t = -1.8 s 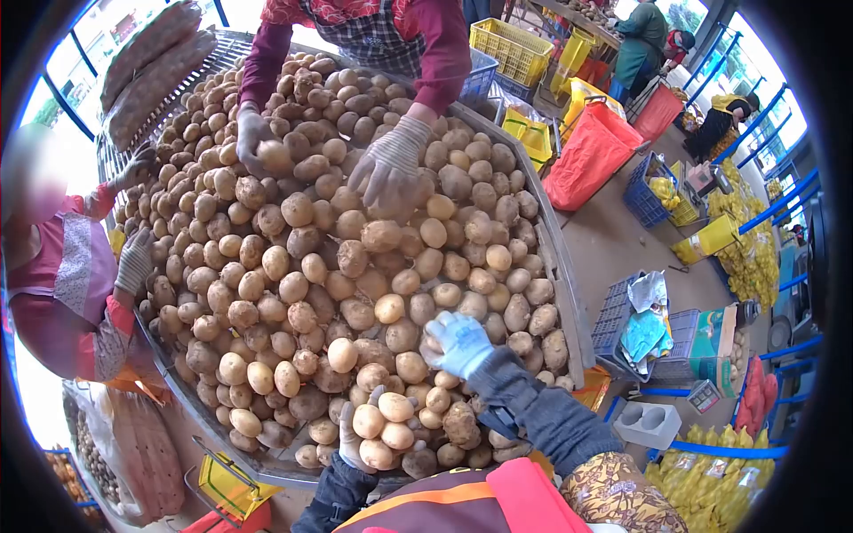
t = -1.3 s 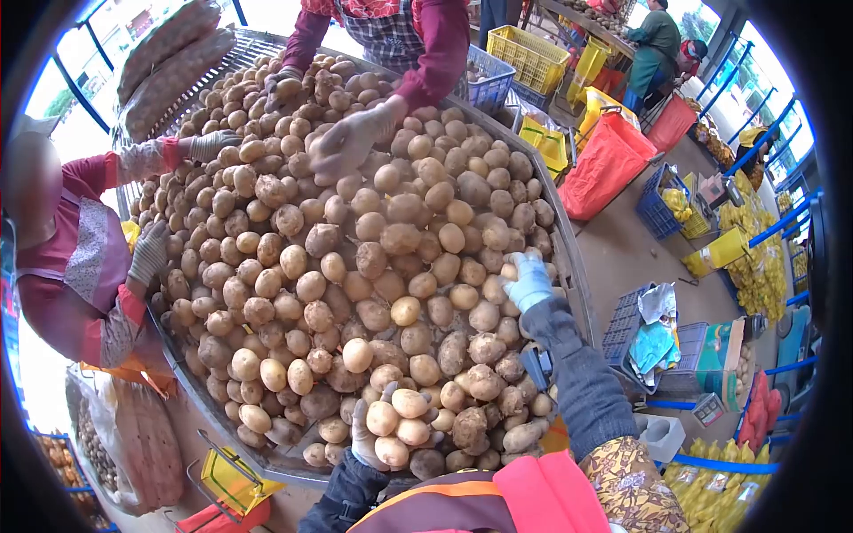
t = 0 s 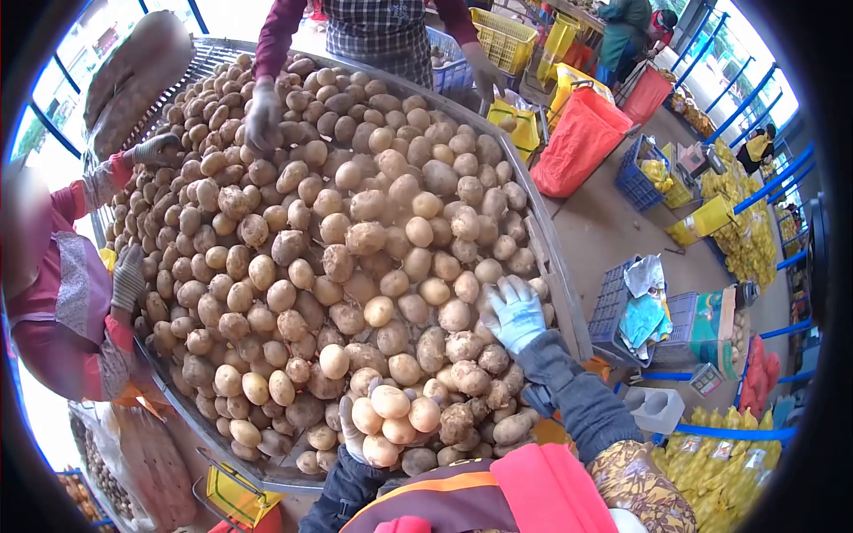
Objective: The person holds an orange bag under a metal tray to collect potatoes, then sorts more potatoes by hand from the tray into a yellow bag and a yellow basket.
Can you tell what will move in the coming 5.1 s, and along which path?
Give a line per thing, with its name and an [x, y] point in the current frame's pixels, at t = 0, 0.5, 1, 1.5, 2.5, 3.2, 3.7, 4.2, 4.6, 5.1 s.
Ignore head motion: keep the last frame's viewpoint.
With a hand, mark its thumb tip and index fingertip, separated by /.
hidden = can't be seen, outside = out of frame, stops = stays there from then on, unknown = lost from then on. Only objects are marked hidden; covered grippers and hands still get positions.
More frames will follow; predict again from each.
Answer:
handful of pale potatoes: [395, 422] [377, 434] [355, 489] outside outside hidden hidden hidden hidden hidden
left hand: [340, 408]/[358, 381] [337, 419]/[359, 395] [302, 476]/[343, 454] outside outside [398, 523]/[393, 503] [461, 447]/[441, 407] [465, 453]/[450, 408] [492, 446]/[496, 408] [478, 417]/[482, 381]
right hand: [483, 317]/[488, 287] [507, 351]/[499, 333] [453, 385]/[454, 373] [384, 482]/[363, 466] [359, 484]/[352, 463] [466, 464]/[498, 446] [528, 436]/[541, 410] [506, 407]/[515, 386] [527, 434]/[545, 410] [518, 398]/[526, 373]

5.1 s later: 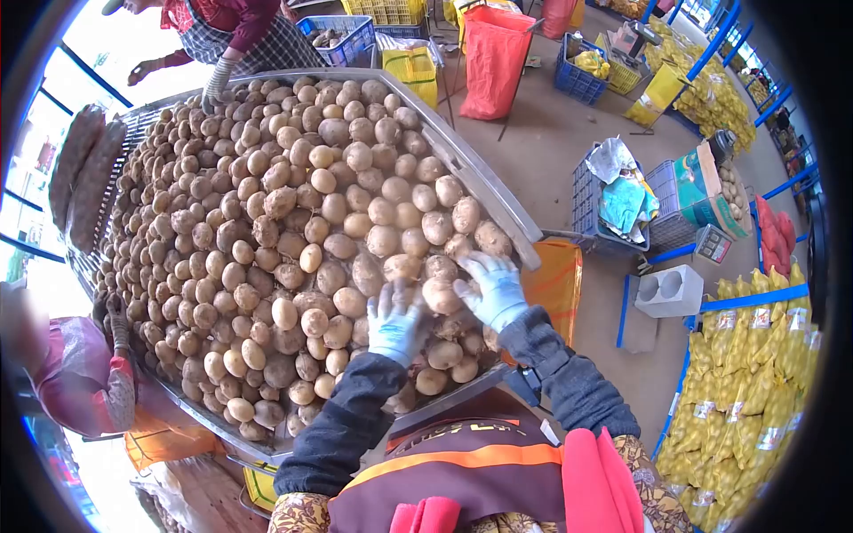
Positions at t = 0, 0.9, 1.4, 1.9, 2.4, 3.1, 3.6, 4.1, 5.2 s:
rough brown potato: hidden [417, 376] [379, 376] [350, 385] [365, 399] [338, 412] [244, 499] hidden hidden
left hand: [428, 328]/[416, 289] [395, 402]/[389, 364] [393, 368]/[385, 340] [315, 366]/[365, 360] [331, 372]/[384, 381] [314, 392]/[332, 387] [236, 493]/[241, 480] [298, 416]/[307, 393] [388, 402]/[379, 368]
right hand: [456, 294]/[455, 267] [482, 354]/[475, 322] [462, 345]/[475, 321] [419, 361]/[413, 337] [357, 374]/[352, 367] [327, 364]/[312, 344] [392, 338]/[379, 326] [329, 359]/[322, 350] [439, 383]/[407, 383]

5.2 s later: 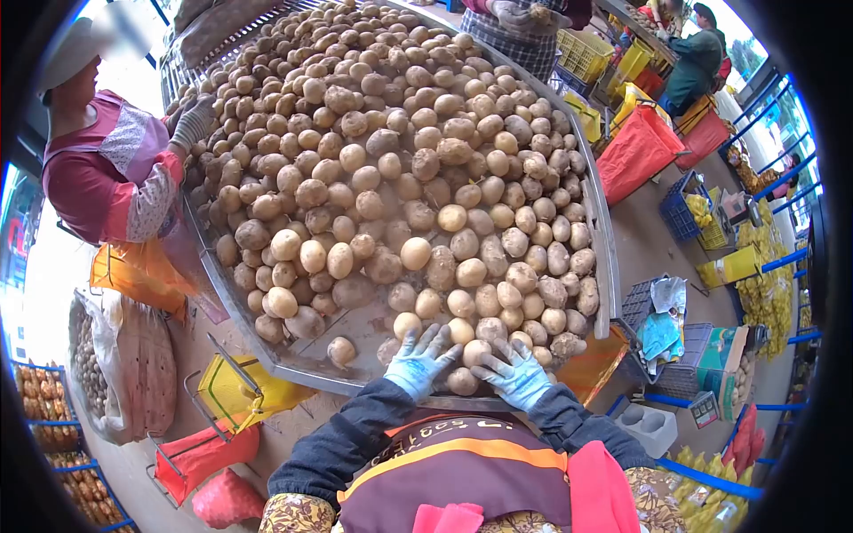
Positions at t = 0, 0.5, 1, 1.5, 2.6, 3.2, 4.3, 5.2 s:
smooth round pale potato: [416, 253] hidden hidden hidden hidden hidden hidden [404, 291]
left hand: [444, 377]/[458, 344] [438, 307]/[435, 265] [428, 317]/[420, 293] [442, 279]/[436, 278] [204, 377]/[204, 375] [478, 377]/[497, 335] [470, 236]/[468, 205] [380, 268]/[401, 268]
right hand: [496, 385]/[476, 370] [479, 342]/[481, 322] [457, 278]/[472, 271] [457, 285]/[455, 262] [487, 315]/[496, 282] [548, 347]/[559, 338] [495, 154]/[506, 141] [475, 322]/[473, 290]

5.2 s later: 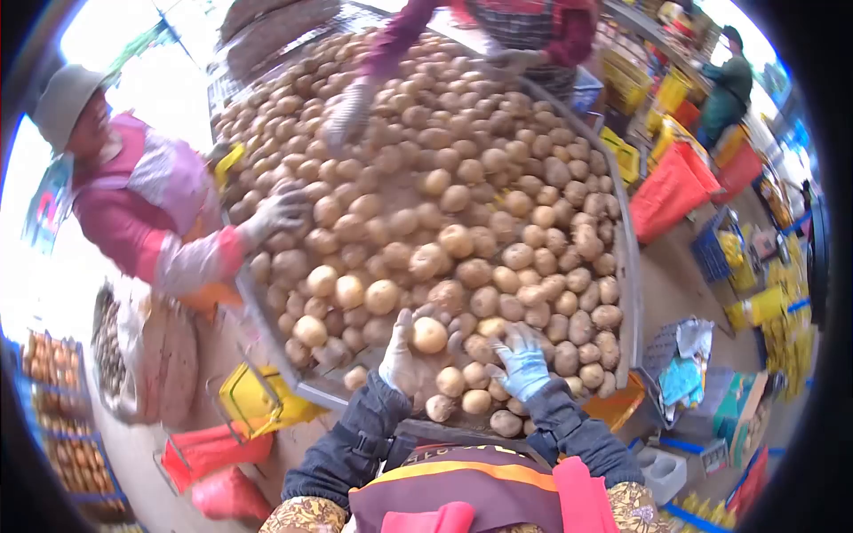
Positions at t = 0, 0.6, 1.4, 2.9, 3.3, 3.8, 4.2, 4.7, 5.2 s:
smooth round pale potato: [428, 334] [268, 481] hidden hidden hidden hidden hidden hidden hidden
small yellowish potato: hidden hidden hidden hidden hidden [573, 394] [565, 398] [517, 390] [473, 404]
left hand: [407, 312]/[428, 313] [249, 484]/[257, 473] [478, 426]/[491, 388] [511, 407]/[535, 373] [517, 407]/[542, 377] [572, 382]/[577, 377] [559, 374]/[572, 389] [534, 382]/[529, 388] [485, 382]/[490, 387]
right hand: [494, 366]/[496, 336] [486, 372]/[485, 339] [515, 422]/[524, 391] [545, 418]/[558, 395] [570, 388]/[591, 382] [565, 405]/[591, 394] [555, 404]/[577, 381] [558, 389]/[566, 369] [531, 332]/[547, 307]

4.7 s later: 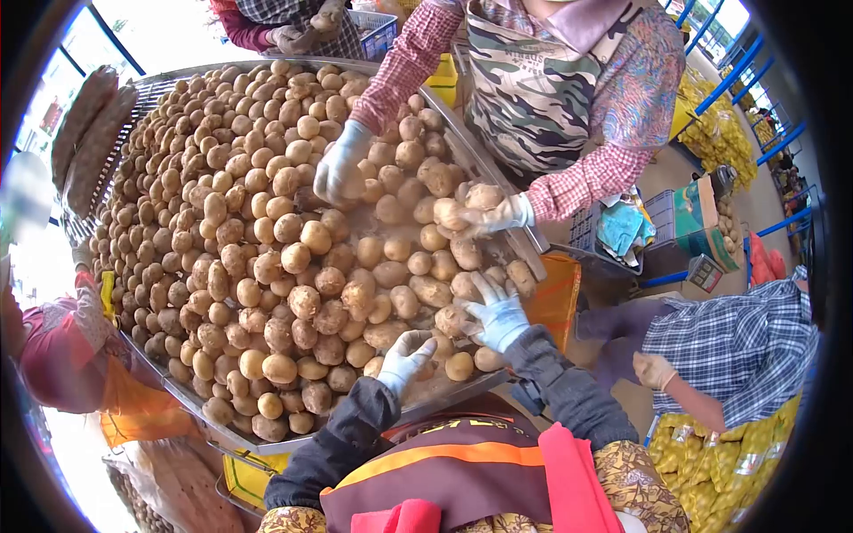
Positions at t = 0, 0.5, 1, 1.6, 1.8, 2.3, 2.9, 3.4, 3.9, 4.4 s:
small yellowish potato: [417, 349] [375, 388] hidden hidden hidden hidden [365, 357] [370, 366] [356, 349] [360, 351]
light tan potato: hidden hidden hidden hidden hidden hidden [385, 291] [365, 337] [348, 325] [347, 321]
left hand: [426, 334]/[431, 340] [371, 364]/[383, 364] [382, 328]/[367, 304] [401, 363]/[388, 341] [395, 361]/[386, 344] [357, 345]/[350, 335] [354, 324]/[359, 310] [348, 328]/[364, 323] [344, 318]/[356, 318] [319, 321]/[358, 317]
right hand: [464, 324]/[461, 300] [404, 286]/[405, 254] [363, 318]/[353, 292] [423, 283]/[430, 267] [392, 318]/[389, 291] [367, 313]/[363, 280] [382, 290]/[392, 266] [391, 215]/[391, 199] [402, 217]/[403, 196] [389, 246]/[385, 225]

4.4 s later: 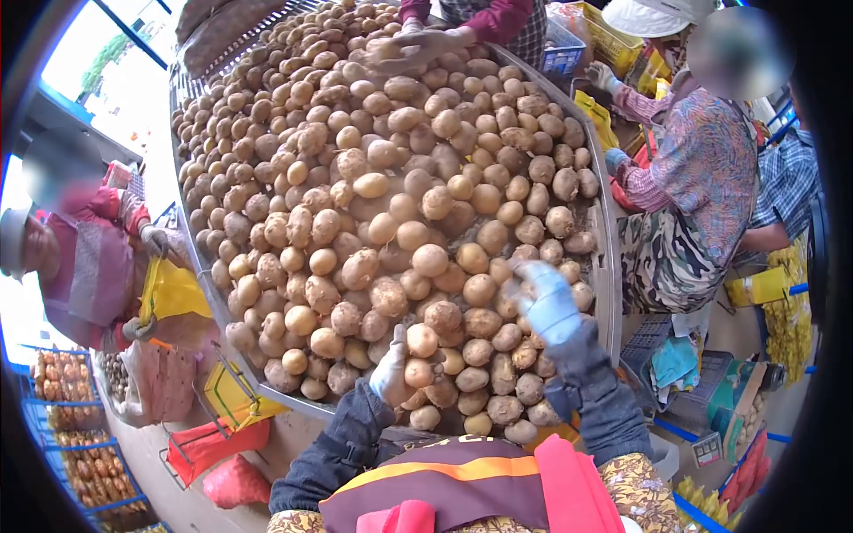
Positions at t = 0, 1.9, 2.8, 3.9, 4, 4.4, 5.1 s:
left hand: [395, 325]/[433, 341] [182, 416]/[172, 411] [444, 451]/[467, 428] [276, 440]/[255, 434] [259, 437]/[251, 443] [238, 421]/[260, 425] [260, 417]/[273, 420]
right hand: [503, 296]/[509, 272] [372, 380]/[369, 353] [506, 410]/[521, 397] [367, 423]/[366, 407] [309, 440]/[306, 427] [222, 365]/[226, 357] [205, 334]/[219, 348]

